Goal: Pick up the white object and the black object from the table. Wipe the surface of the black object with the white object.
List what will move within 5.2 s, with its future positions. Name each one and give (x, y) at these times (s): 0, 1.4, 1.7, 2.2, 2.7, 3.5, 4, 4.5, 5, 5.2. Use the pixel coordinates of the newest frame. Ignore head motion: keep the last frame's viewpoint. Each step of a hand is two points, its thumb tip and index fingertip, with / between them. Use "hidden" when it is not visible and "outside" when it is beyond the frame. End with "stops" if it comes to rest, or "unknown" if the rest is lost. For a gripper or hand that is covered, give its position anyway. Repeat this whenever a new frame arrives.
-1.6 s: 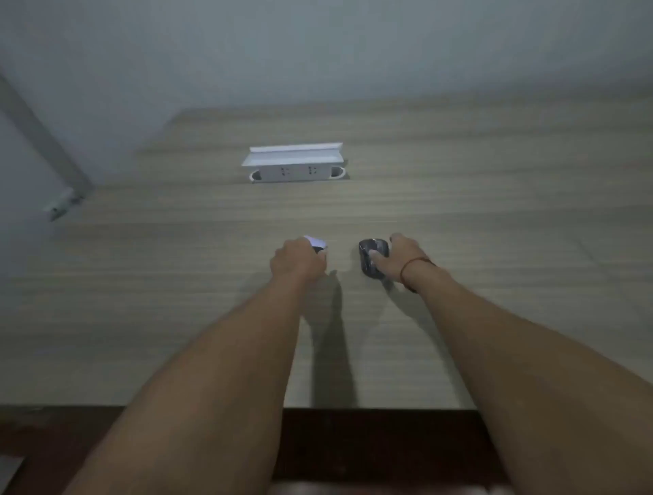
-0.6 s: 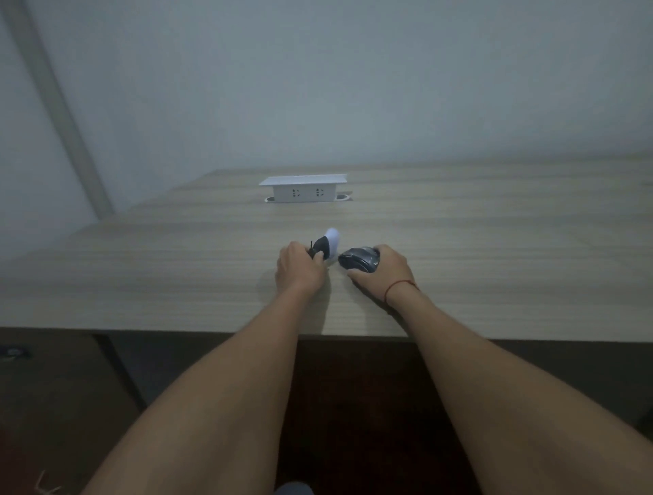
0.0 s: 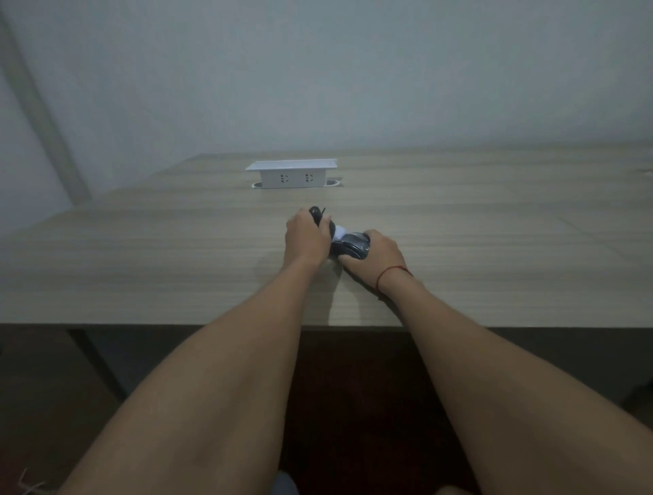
small brush with black handle and white bristles: (328, 225) (322, 232) (343, 217) (338, 226) (309, 228) (310, 232) (313, 221) (324, 229) (313, 236) (318, 224)
left hand: (326, 212)/(317, 220) (320, 220)/(311, 227) (339, 204)/(333, 212) (336, 209)/(325, 216) (307, 215)/(297, 222) (309, 218)/(300, 225) (310, 204)/(301, 215) (320, 211)/(312, 221) (313, 220)/(305, 228) (313, 206)/(307, 221)
right hand: (340, 258)/(356, 241) (339, 258)/(359, 240) (334, 257)/(356, 245) (336, 259)/(356, 244) (336, 264)/(353, 238) (330, 237)/(360, 247) (337, 240)/(365, 234) (328, 249)/(362, 241) (334, 252)/(356, 240) (339, 253)/(357, 241)

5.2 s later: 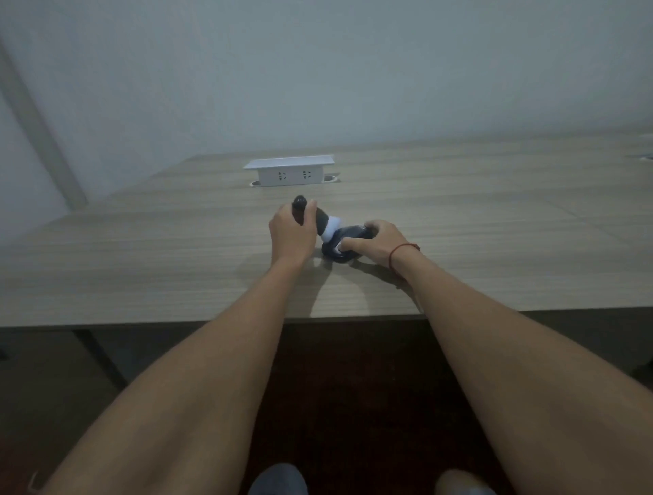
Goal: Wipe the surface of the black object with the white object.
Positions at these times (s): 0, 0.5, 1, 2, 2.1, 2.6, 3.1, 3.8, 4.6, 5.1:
small brush with black handle and white bristles: (318, 217) (329, 217) (325, 225) (327, 218) (334, 215) (332, 224) (329, 225) (338, 218) (341, 242) (338, 243)
black computer mouse: (348, 243) (351, 242) (353, 244) (356, 240) stops
left hand: (312, 200)/(307, 216) (323, 201)/(315, 216) (329, 216)/(320, 224) (322, 203)/(318, 213) (327, 200)/(323, 210) (327, 208)/(320, 215) (326, 208)/(316, 216) (340, 204)/(332, 212) (336, 221)/(332, 241) (339, 228)/(336, 238)
right hand: (340, 246)/(357, 233) (322, 246)/(355, 238) (331, 245)/(355, 232) (335, 253)/(358, 231) (336, 253)/(358, 232) (344, 252)/(359, 229) (348, 251)/(365, 226) (346, 252)/(362, 228) (356, 225)/(363, 224) (359, 224)/(372, 222)

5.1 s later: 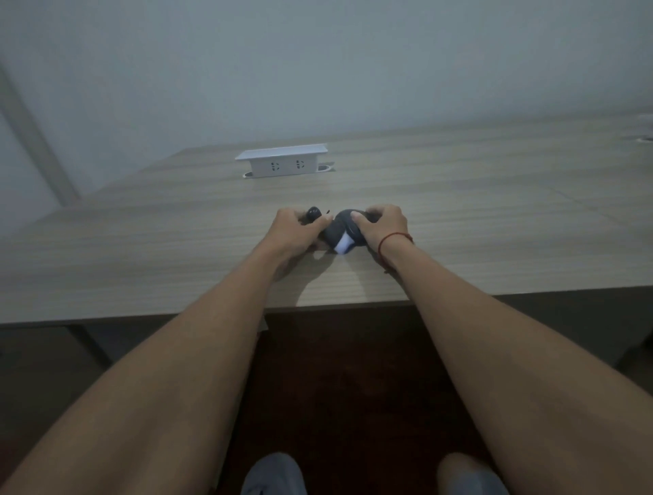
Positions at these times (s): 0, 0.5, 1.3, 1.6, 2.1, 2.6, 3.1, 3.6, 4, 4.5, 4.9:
small brush with black handle and white bristles: (331, 232) (326, 222) (331, 231) (331, 230) (320, 224) (312, 216) (315, 200) (313, 216) (322, 215) (322, 222) (329, 218)
left hand: (331, 216)/(329, 227) (325, 207)/(322, 216) (332, 218)/(328, 225) (331, 218)/(326, 225) (320, 208)/(312, 213) (306, 197)/(301, 206) (306, 184)/(302, 194) (312, 200)/(304, 208) (320, 199)/(317, 211) (320, 204)/(314, 218) (332, 201)/(323, 215)
right hand: (352, 212)/(366, 210) (352, 213)/(364, 211) (352, 213)/(363, 213) (353, 212)/(363, 212) (352, 214)/(362, 213) (335, 216)/(348, 221) (338, 244)/(353, 212) (359, 238)/(355, 208) (363, 209)/(366, 227) (353, 207)/(359, 225) (336, 238)/(366, 233)

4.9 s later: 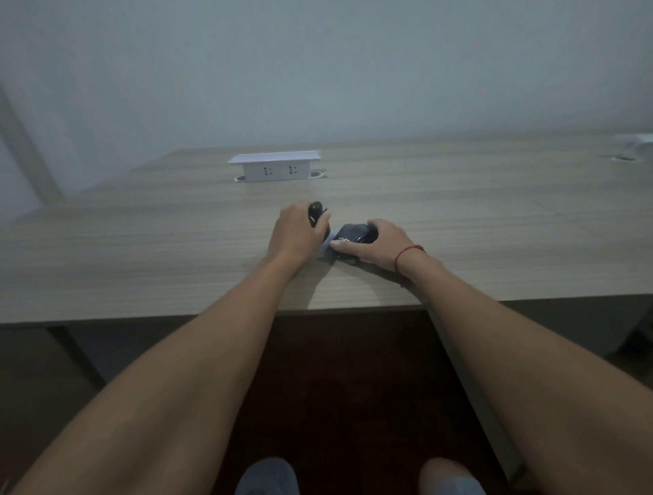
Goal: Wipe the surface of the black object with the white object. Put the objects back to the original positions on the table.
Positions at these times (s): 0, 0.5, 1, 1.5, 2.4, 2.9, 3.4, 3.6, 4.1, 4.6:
small brush with black handle and white bristles: (322, 223) (320, 213) (339, 207) (322, 215) (322, 220) (315, 216) (326, 207) (323, 207) (312, 227) (302, 230)
black computer mouse: (354, 238) (351, 237) (351, 237) (350, 236) (354, 232) (354, 231) (347, 230) (347, 230) (344, 229) (342, 229)
left hand: (325, 207)/(316, 220) (316, 192)/(311, 209) (340, 188)/(328, 203) (323, 201)/(315, 218) (323, 206)/(318, 215) (315, 205)/(310, 210) (326, 194)/(318, 207) (322, 195)/(316, 209) (309, 216)/(301, 229) (304, 221)/(275, 225)
right hand: (329, 244)/(358, 239) (329, 245)/(357, 230) (331, 244)/(349, 234) (334, 243)/(349, 221) (344, 236)/(355, 214) (343, 240)/(359, 219) (337, 240)/(347, 240) (338, 240)/(350, 243) (337, 238)/(348, 241) (328, 236)/(351, 223)

